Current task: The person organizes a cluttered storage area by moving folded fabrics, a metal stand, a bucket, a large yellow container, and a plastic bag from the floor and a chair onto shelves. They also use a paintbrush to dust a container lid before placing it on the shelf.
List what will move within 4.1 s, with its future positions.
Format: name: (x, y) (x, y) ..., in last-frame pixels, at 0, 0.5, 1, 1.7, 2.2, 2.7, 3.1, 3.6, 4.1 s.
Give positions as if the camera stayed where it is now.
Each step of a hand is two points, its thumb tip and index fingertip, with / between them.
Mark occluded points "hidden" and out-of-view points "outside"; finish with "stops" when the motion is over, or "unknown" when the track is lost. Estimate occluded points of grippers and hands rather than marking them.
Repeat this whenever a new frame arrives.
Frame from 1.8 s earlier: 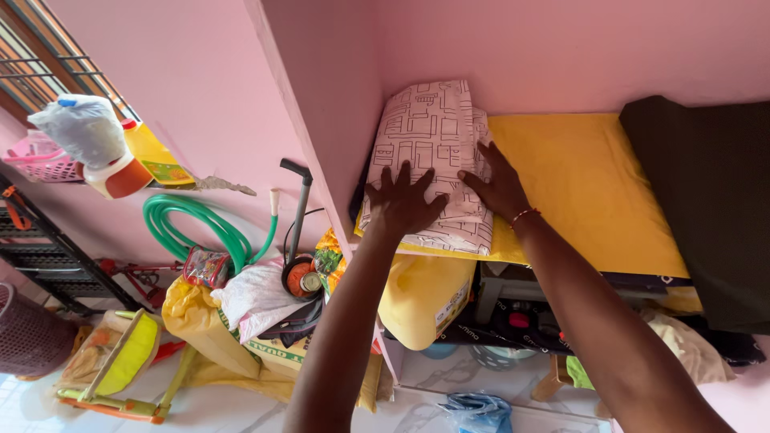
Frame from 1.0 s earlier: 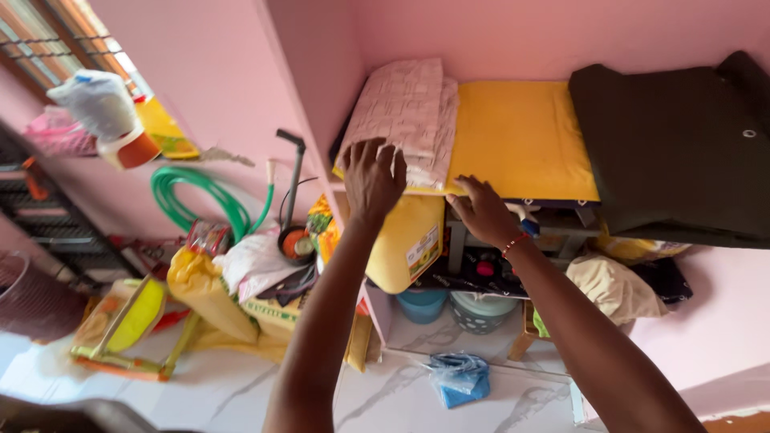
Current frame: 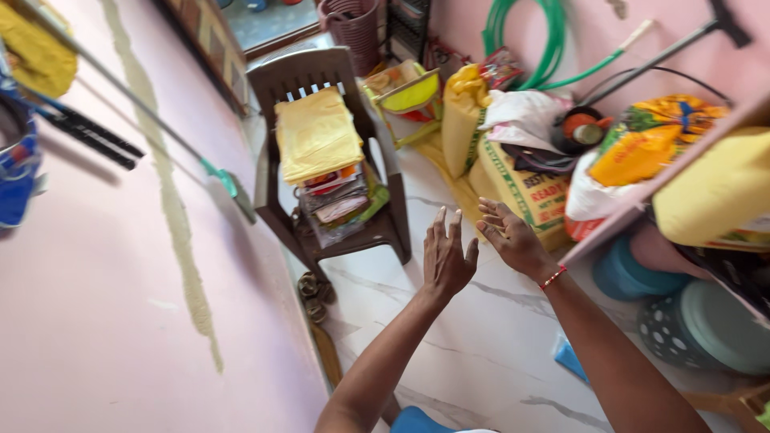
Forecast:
folded grey damask cloth: (334, 198) (334, 198) (334, 198) (334, 198) (334, 198) (354, 203) (344, 207) (339, 200) (334, 206)
folded pink floral cloth bundle: (340, 210) (340, 210) (340, 210) (340, 210) (340, 210) (356, 212) (346, 212) (342, 203) (333, 219)
left hand: (476, 242)/(457, 211) (342, 233)/(330, 219) (315, 233)/(294, 222) (345, 225)/(332, 222) (346, 220)/(340, 223) (341, 211)/(341, 217) (334, 205)/(342, 211) (336, 202)/(337, 202) (326, 222)/(325, 222)
right hand: (481, 227)/(483, 202) (411, 216)/(414, 206) (390, 206)/(392, 201) (396, 196)/(394, 197) (385, 208)/(385, 209) (365, 201)/(367, 197) (353, 183)/(351, 181) (358, 182)/(356, 182) (376, 192)/(375, 189)

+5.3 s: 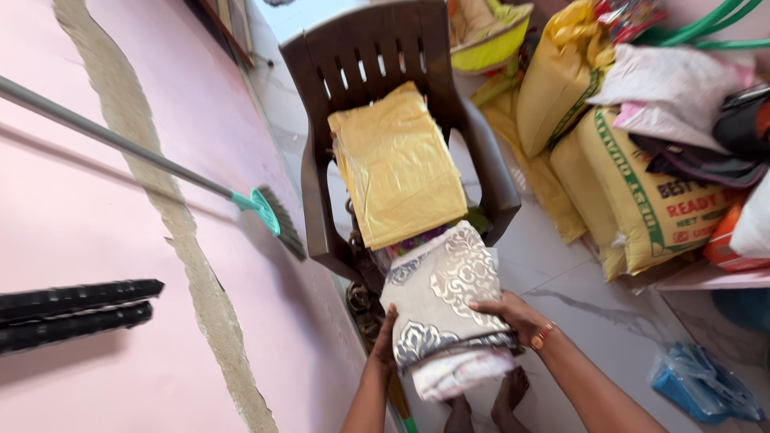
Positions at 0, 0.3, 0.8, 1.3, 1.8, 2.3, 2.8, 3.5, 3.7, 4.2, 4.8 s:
folded grey damask cloth: (443, 292) (451, 280) (386, 138) (372, 141) (393, 128) (536, 182) (761, 375) hidden hidden outside outside
folded pink floral cloth bundle: (463, 373) (475, 400) (402, 201) (398, 177) stops
left hand: (394, 307)/(418, 309) (398, 296)/(400, 282) (372, 182)/(350, 170) (369, 183)/(330, 188) (386, 141)/(385, 138) (503, 200)/(512, 181) (677, 339)/(698, 326) unknown
right hand: (469, 306)/(464, 301) (491, 300)/(480, 271) (442, 169)/(460, 147) (443, 185)/(447, 174) (452, 159)/(443, 174) (575, 212)/(545, 205) outside unknown

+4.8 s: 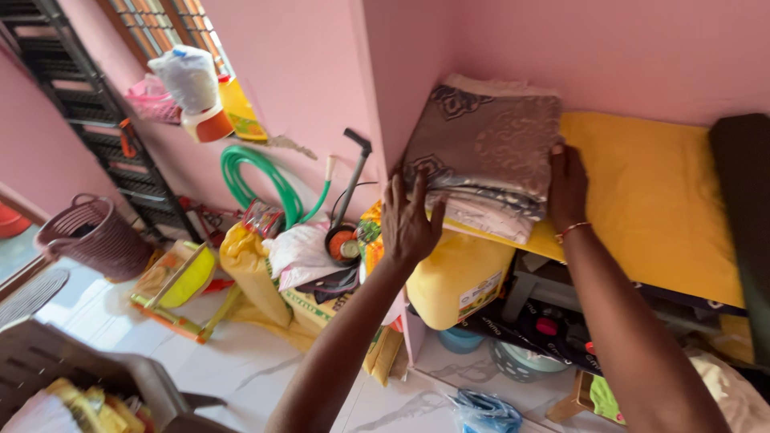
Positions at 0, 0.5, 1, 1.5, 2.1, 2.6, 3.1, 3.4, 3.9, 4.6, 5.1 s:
folded grey damask cloth: (484, 142) (467, 177) stops
folded pink floral cloth bundle: (36, 416) (36, 416) (36, 416) (36, 416) outside outside outside outside outside outside outside
left hand: (443, 196)/(420, 164) (373, 267)/(335, 231) (220, 392)/(152, 383) outside outside outside outside outside outside outside outside
right hand: (555, 147)/(548, 152) (561, 148)/(558, 145) (357, 267)/(352, 266) (145, 413)/(145, 411) outside outside/(128, 426) outside outside outside outside (145, 432)/(156, 418)

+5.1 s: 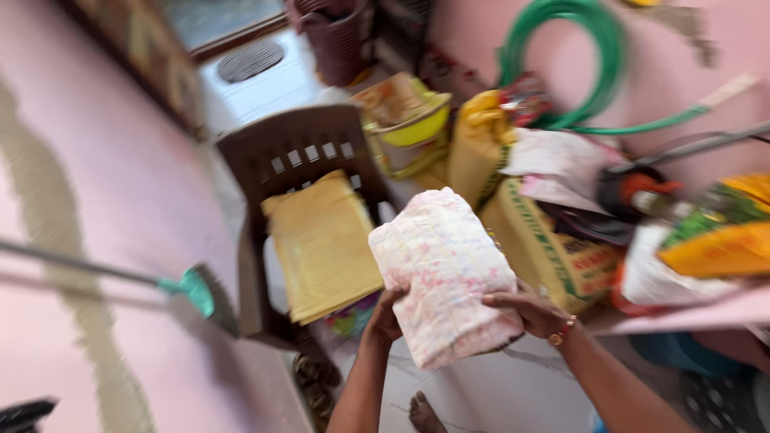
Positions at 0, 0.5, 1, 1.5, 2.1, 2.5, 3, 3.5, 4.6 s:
folded pink floral cloth bundle: (445, 277) outside hidden outside hidden outside outside outside hidden
left hand: (404, 287)/(422, 274) (724, 362)/(735, 331) outside outside outside outside outside outside (521, 388)/(506, 368)
right hand: (492, 297)/(479, 279) outside unknown

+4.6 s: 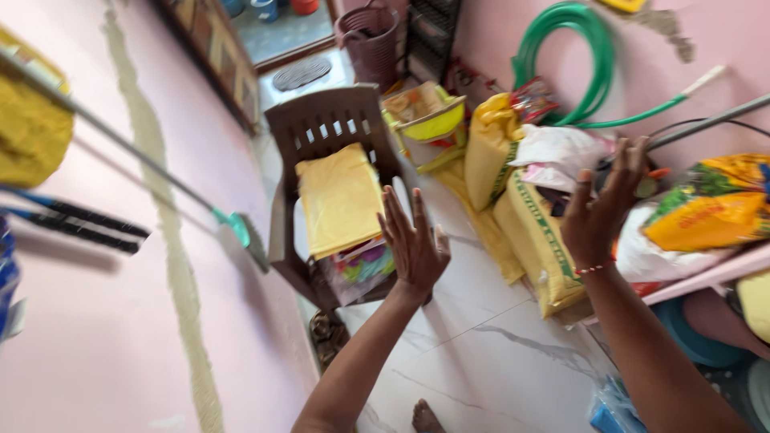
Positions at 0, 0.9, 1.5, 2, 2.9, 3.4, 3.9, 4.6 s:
folded yellow woven sack: (340, 200) (340, 200) (340, 200) (340, 200) (324, 181) (335, 198) stops
left hand: (436, 227)/(414, 187) (386, 251)/(351, 228) (358, 255)/(324, 233) (345, 244)/(320, 232) (345, 231)/(333, 209) (370, 221)/(352, 194) (480, 193)/(468, 158) (600, 228)/(591, 176)
right hand: (586, 169)/(626, 137) (482, 189)/(490, 161) (431, 189)/(436, 167) (385, 207)/(392, 194) (344, 208)/(348, 203) (394, 201)/(411, 188) (505, 202)/(529, 192) (636, 234)/(672, 216)

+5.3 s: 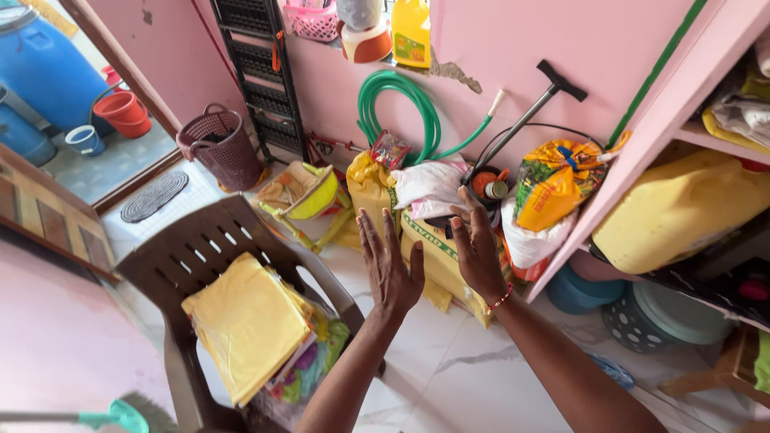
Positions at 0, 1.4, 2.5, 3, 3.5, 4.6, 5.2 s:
grey and black bicycle pump: (517, 126) (517, 126) (517, 126) (530, 137) (512, 103) (528, 112) (488, 203)
left hand: (418, 242)/(382, 209) (445, 162)/(420, 138) (446, 114)/(436, 99) (434, 140)/(428, 123) (438, 140)/(437, 120) (512, 165)/(500, 162) (475, 249)/(474, 234)
right hand: (454, 219)/(465, 188) (461, 156)/(464, 139) (508, 138)/(526, 138) (523, 139)/(531, 142) (501, 114)/(506, 111) (534, 101)/(523, 94) (541, 150)/(517, 150)

